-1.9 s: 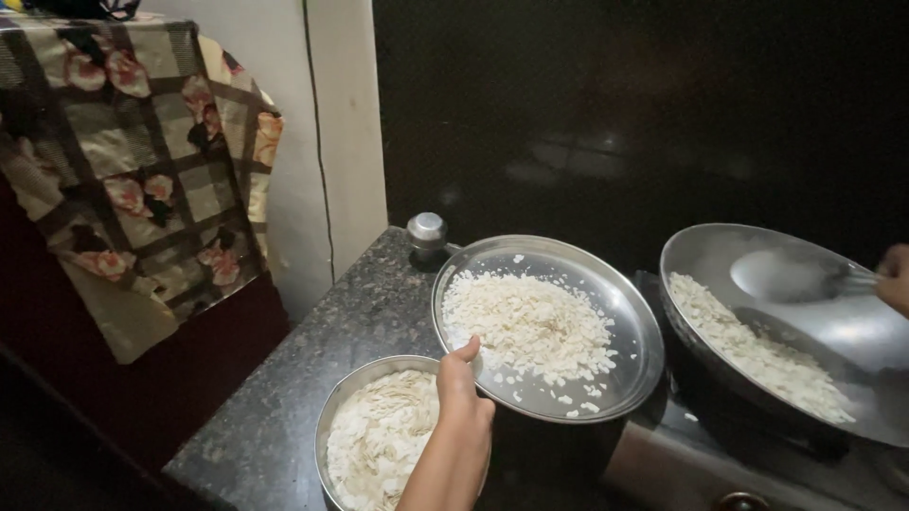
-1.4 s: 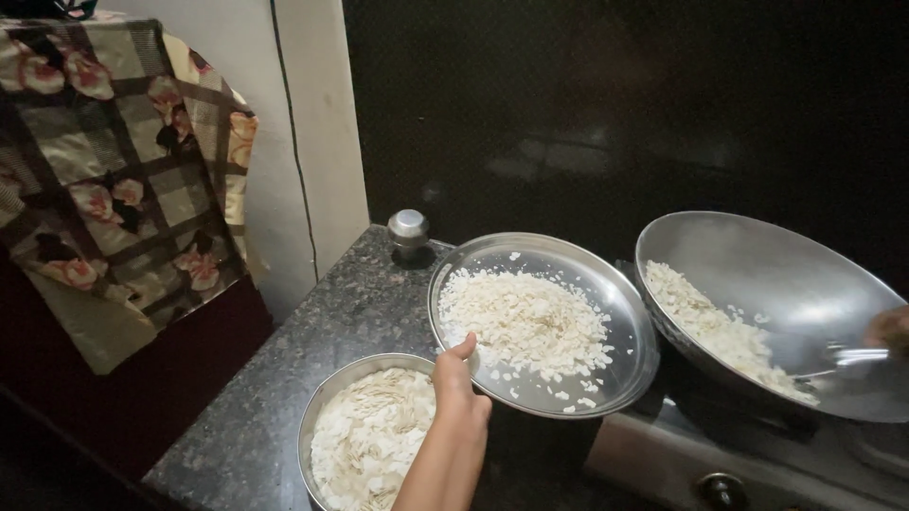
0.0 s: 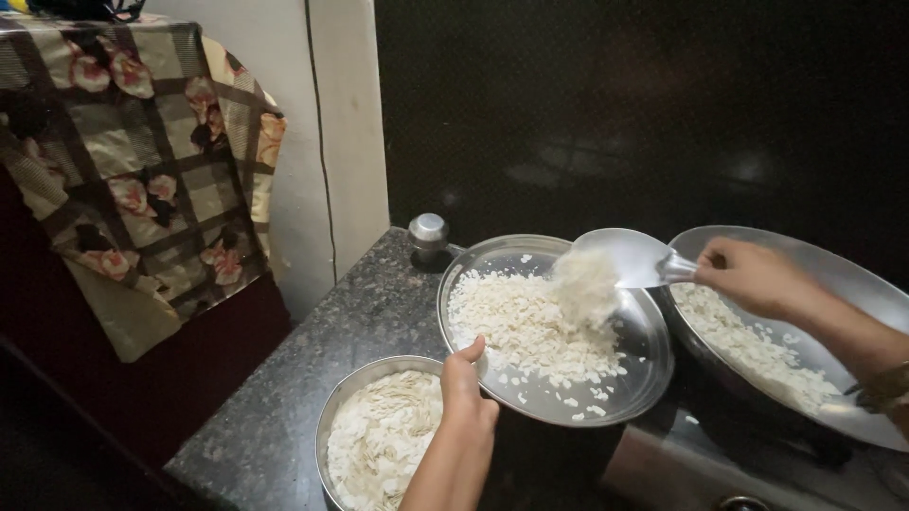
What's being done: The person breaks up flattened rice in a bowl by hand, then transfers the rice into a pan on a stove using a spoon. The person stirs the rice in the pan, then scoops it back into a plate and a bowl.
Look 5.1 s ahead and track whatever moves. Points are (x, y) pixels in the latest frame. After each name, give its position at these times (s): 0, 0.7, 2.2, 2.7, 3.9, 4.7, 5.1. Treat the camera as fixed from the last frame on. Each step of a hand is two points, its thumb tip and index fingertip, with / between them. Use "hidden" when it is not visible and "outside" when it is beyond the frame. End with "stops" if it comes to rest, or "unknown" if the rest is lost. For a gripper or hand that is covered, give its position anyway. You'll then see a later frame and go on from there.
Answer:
round steel plate: (555, 331) (555, 337) (573, 344) (572, 344) (569, 341) stops
steel serving spoon: (653, 264) (820, 293) (727, 294) (848, 335) (716, 299) (777, 365) (741, 326)
left hand: (480, 335)/(488, 334) (481, 340)/(491, 337) (507, 344)/(514, 341) stops
right hand: (696, 275)/(707, 279) (864, 315)/(888, 306) (753, 334)/(766, 335) (886, 366)/(899, 360) (744, 338)/(749, 335) (793, 392)/(794, 375) (752, 348)/(757, 346)

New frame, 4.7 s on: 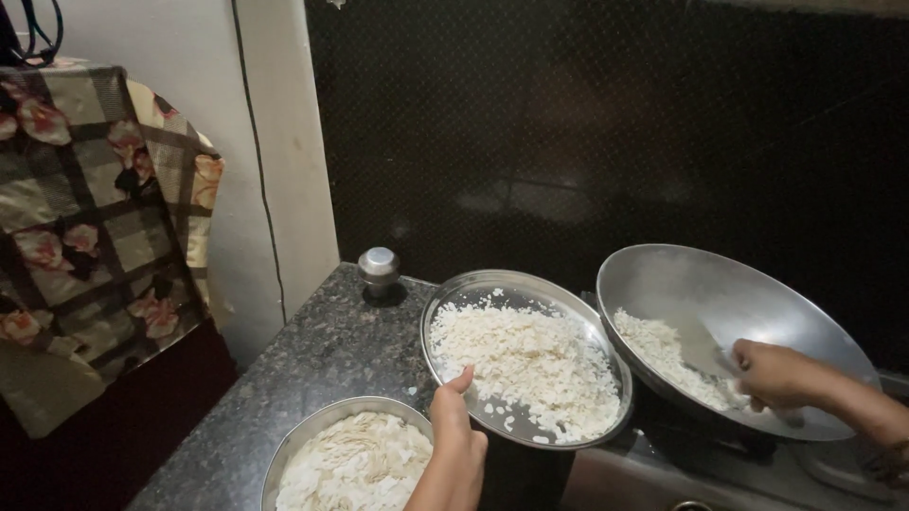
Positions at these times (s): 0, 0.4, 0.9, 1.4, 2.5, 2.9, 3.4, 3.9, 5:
steel serving spoon: (721, 361) (684, 327) (774, 352) (694, 363) (743, 353) (679, 336) (731, 334) (700, 369) (718, 381)
right hand: (737, 384)/(737, 368) (695, 346)/(699, 344) (805, 368)/(810, 365) (720, 391)/(715, 377) (761, 366)/(756, 357) (692, 357)/(691, 347) (759, 359)/(752, 343) (735, 396)/(728, 378) (747, 399)/(742, 377)

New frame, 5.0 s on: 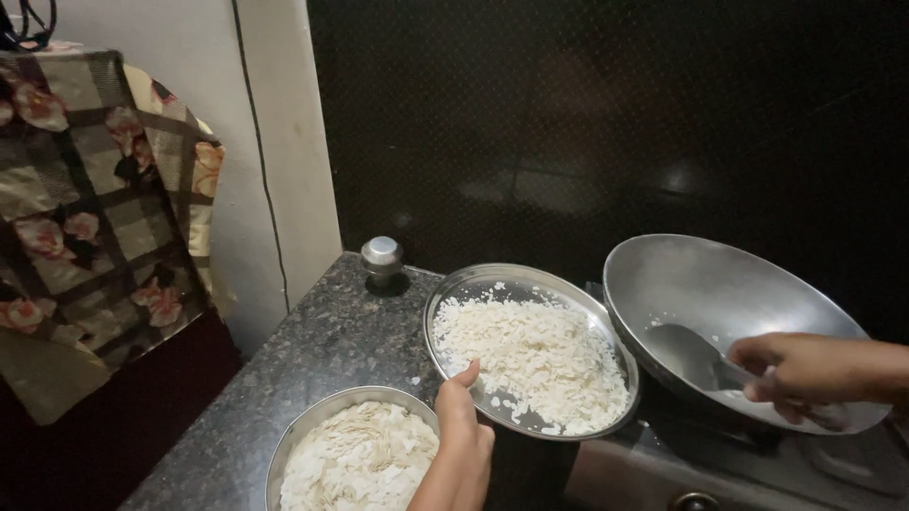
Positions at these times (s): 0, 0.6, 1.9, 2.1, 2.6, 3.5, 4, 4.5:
steel serving spoon: (721, 372) (732, 323) (736, 329) (717, 345) (703, 324) (711, 327) (796, 351) (740, 362)
right hand: (750, 390)/(745, 369) (748, 343)/(749, 327) (761, 345)/(757, 330) (741, 364)/(733, 348) (734, 354)/(732, 340) (733, 353)/(731, 343) (823, 366)/(820, 349) (775, 380)/(772, 376)

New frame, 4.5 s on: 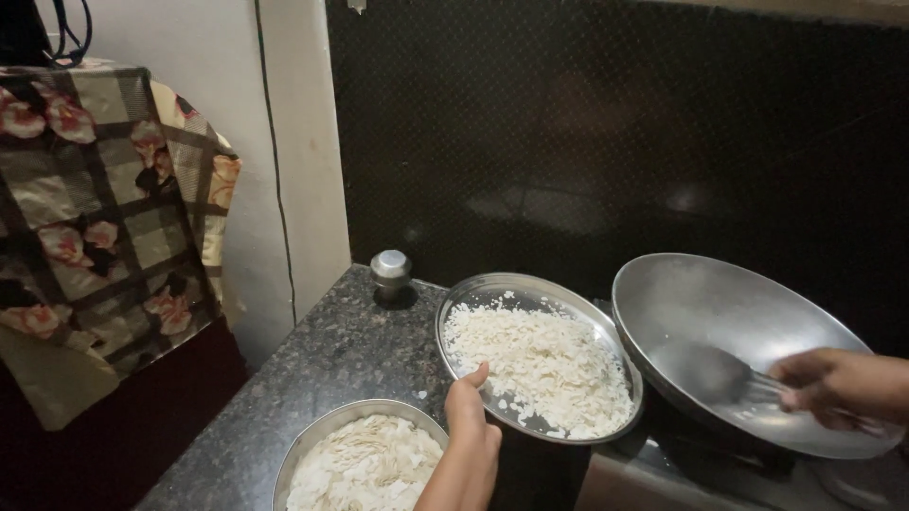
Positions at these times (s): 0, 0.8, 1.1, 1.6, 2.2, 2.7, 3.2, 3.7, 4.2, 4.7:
round steel plate: (540, 358) (539, 348) (537, 349) (540, 350) (538, 349) (507, 341) (437, 329) (450, 343) (466, 343) (468, 341)
steel serving spoon: (747, 383) (773, 379) (726, 380) (809, 367) (729, 360) (589, 306) (474, 319) (471, 338) (452, 352) (448, 360)
left hand: (483, 362)/(489, 360) (483, 351)/(488, 347) (483, 350)/(488, 345) (483, 351)/(488, 347) (484, 350)/(488, 347) (445, 345)/(453, 345) (390, 333)/(392, 335) (408, 338)/(413, 336) (412, 326)/(430, 325) (400, 322)/(423, 319)
right hand: (783, 402)/(779, 398) (811, 403)/(808, 392) (774, 398)/(768, 399) (847, 381)/(838, 373) (789, 387)/(771, 374) (635, 327)/(629, 315) (503, 338)/(507, 324) (485, 368)/(500, 355) (473, 384)/(481, 366) (475, 390)/(474, 368)

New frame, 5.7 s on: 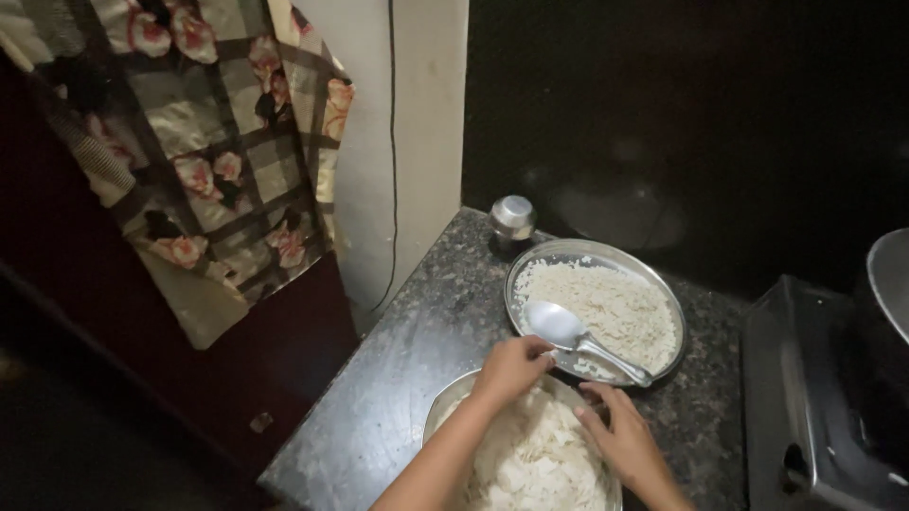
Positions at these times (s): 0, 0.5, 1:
left hand: (551, 356)/(546, 343) (503, 373)/(503, 362) (495, 376)/(498, 365)
right hand: (582, 411)/(586, 386) (602, 417)/(597, 414) (605, 417)/(601, 414)

